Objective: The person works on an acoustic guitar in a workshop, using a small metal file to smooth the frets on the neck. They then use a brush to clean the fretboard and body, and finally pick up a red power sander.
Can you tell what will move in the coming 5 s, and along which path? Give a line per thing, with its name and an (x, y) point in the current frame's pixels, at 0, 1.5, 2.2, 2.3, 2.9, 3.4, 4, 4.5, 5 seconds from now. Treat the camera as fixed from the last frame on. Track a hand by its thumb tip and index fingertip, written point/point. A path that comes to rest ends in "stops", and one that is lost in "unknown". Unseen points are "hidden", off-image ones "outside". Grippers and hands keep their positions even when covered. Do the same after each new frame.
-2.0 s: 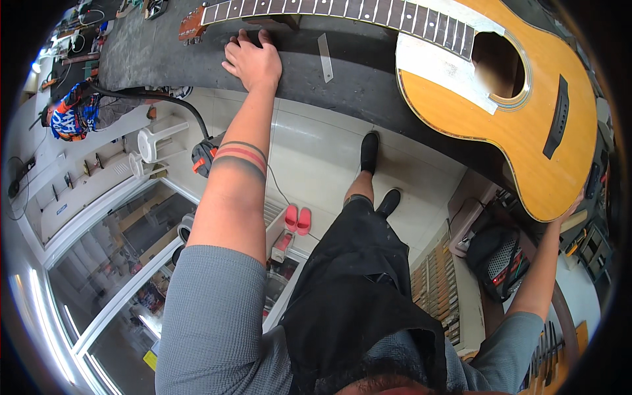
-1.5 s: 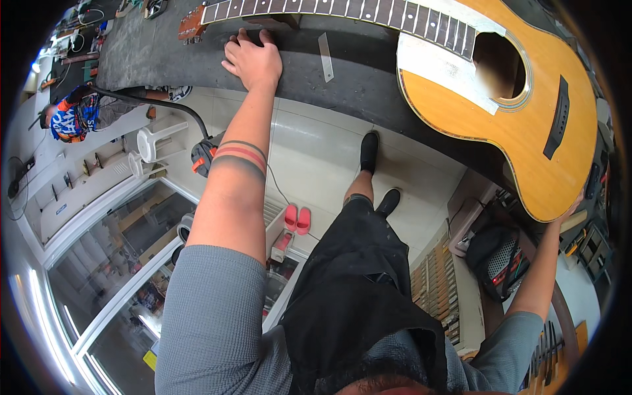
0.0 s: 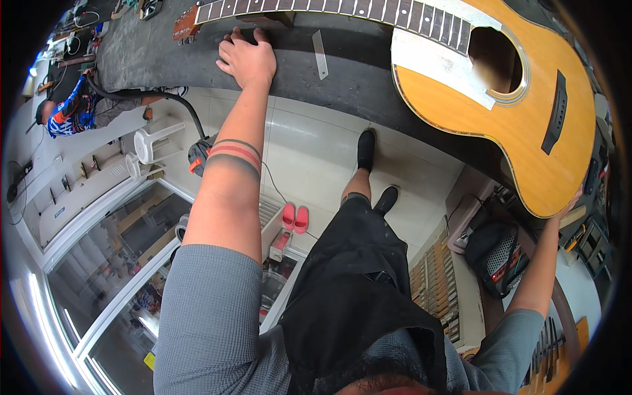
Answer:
thin metal scraper blade: (320, 54) (320, 54) (320, 54) (320, 54) (320, 54) (320, 54) (314, 58) (320, 68) (295, 105)

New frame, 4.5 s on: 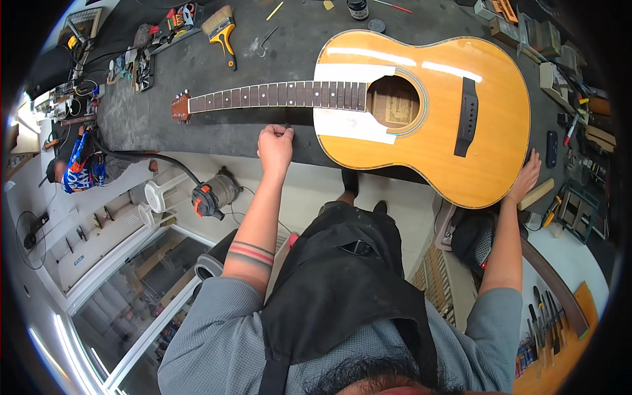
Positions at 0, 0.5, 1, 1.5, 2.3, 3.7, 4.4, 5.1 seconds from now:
thin metal scraper blade: (287, 127) (275, 160) (356, 122) (377, 101) (384, 98) stops
left hand: (290, 131)/(283, 131) (272, 167)/(274, 168) (351, 124)/(345, 120) (364, 110)/(360, 106) (369, 110)/(365, 103) stops
right hand: (516, 156)/(535, 149) (520, 160)/(536, 149) (498, 60)/(491, 36) (377, 78)/(359, 70) (381, 81)/(368, 74) (379, 79)/(366, 76) stops

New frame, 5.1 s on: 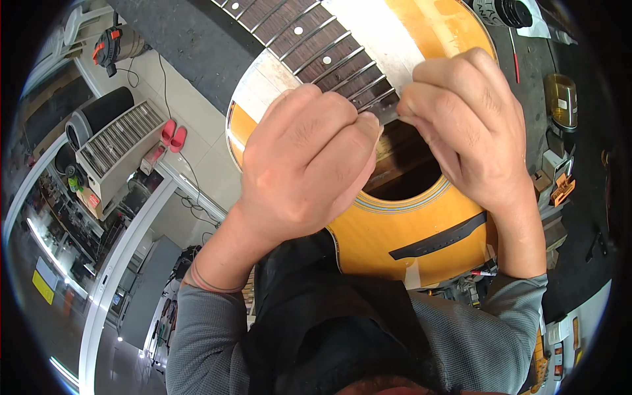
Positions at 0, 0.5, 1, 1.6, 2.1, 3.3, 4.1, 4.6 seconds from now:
thin metal scraper blade: (388, 116) (385, 113) (388, 116) (401, 122) (391, 106) (382, 109) (385, 114) (375, 126)
left hand: (356, 124)/(369, 123) (356, 122)/(365, 123) (359, 121)/(365, 123) (367, 131)/(374, 134) (363, 118)/(370, 122) (350, 127)/(359, 124) (350, 127)/(362, 122) (340, 139)/(348, 133)
right hand: (416, 114)/(413, 96) (416, 109)/(410, 94) (412, 112)/(406, 96) (425, 118)/(427, 105) (419, 102)/(420, 89) (413, 106)/(413, 92) (420, 108)/(419, 96) (410, 119)/(409, 105)

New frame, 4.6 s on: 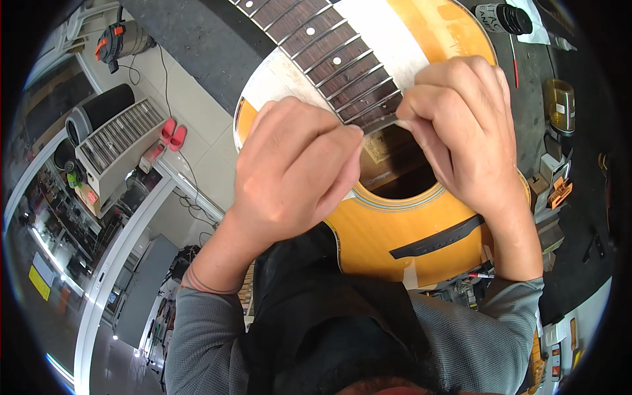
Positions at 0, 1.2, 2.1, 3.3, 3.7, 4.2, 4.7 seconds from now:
thin metal scraper blade: (379, 125) (373, 119) (373, 140) (371, 119) (375, 123) stops
left hand: (345, 137)/(353, 131) (338, 134)/(346, 131) (338, 148)/(345, 145) (340, 135)/(346, 127) (344, 138)/(355, 129) stops
right hand: (413, 120)/(413, 106) (412, 117)/(408, 104) (402, 138)/(397, 125) (404, 113)/(398, 100) (407, 124)/(403, 109) (408, 123)/(401, 106) (409, 120)/(408, 106)

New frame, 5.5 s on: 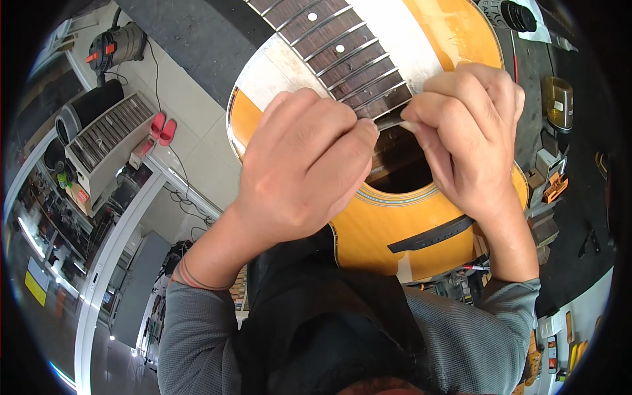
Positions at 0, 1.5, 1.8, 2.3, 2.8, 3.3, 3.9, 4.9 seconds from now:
thin metal scraper blade: (389, 121) (404, 118) (397, 97) (393, 99) (397, 99) (401, 95) (394, 97) (381, 109)
left hand: (353, 131)/(368, 124) (364, 126)/(384, 120) (358, 113)/(376, 105) (350, 104)/(361, 99) (357, 101)/(373, 96) (357, 96)/(373, 93) (351, 96)/(367, 93) (347, 108)/(356, 106)
right hand: (419, 120)/(419, 106) (428, 113)/(431, 100) (425, 95)/(425, 79) (424, 82)/(425, 67) (422, 86)/(421, 69) (426, 83)/(428, 68) (420, 83)/(418, 66) (413, 100)/(409, 80)

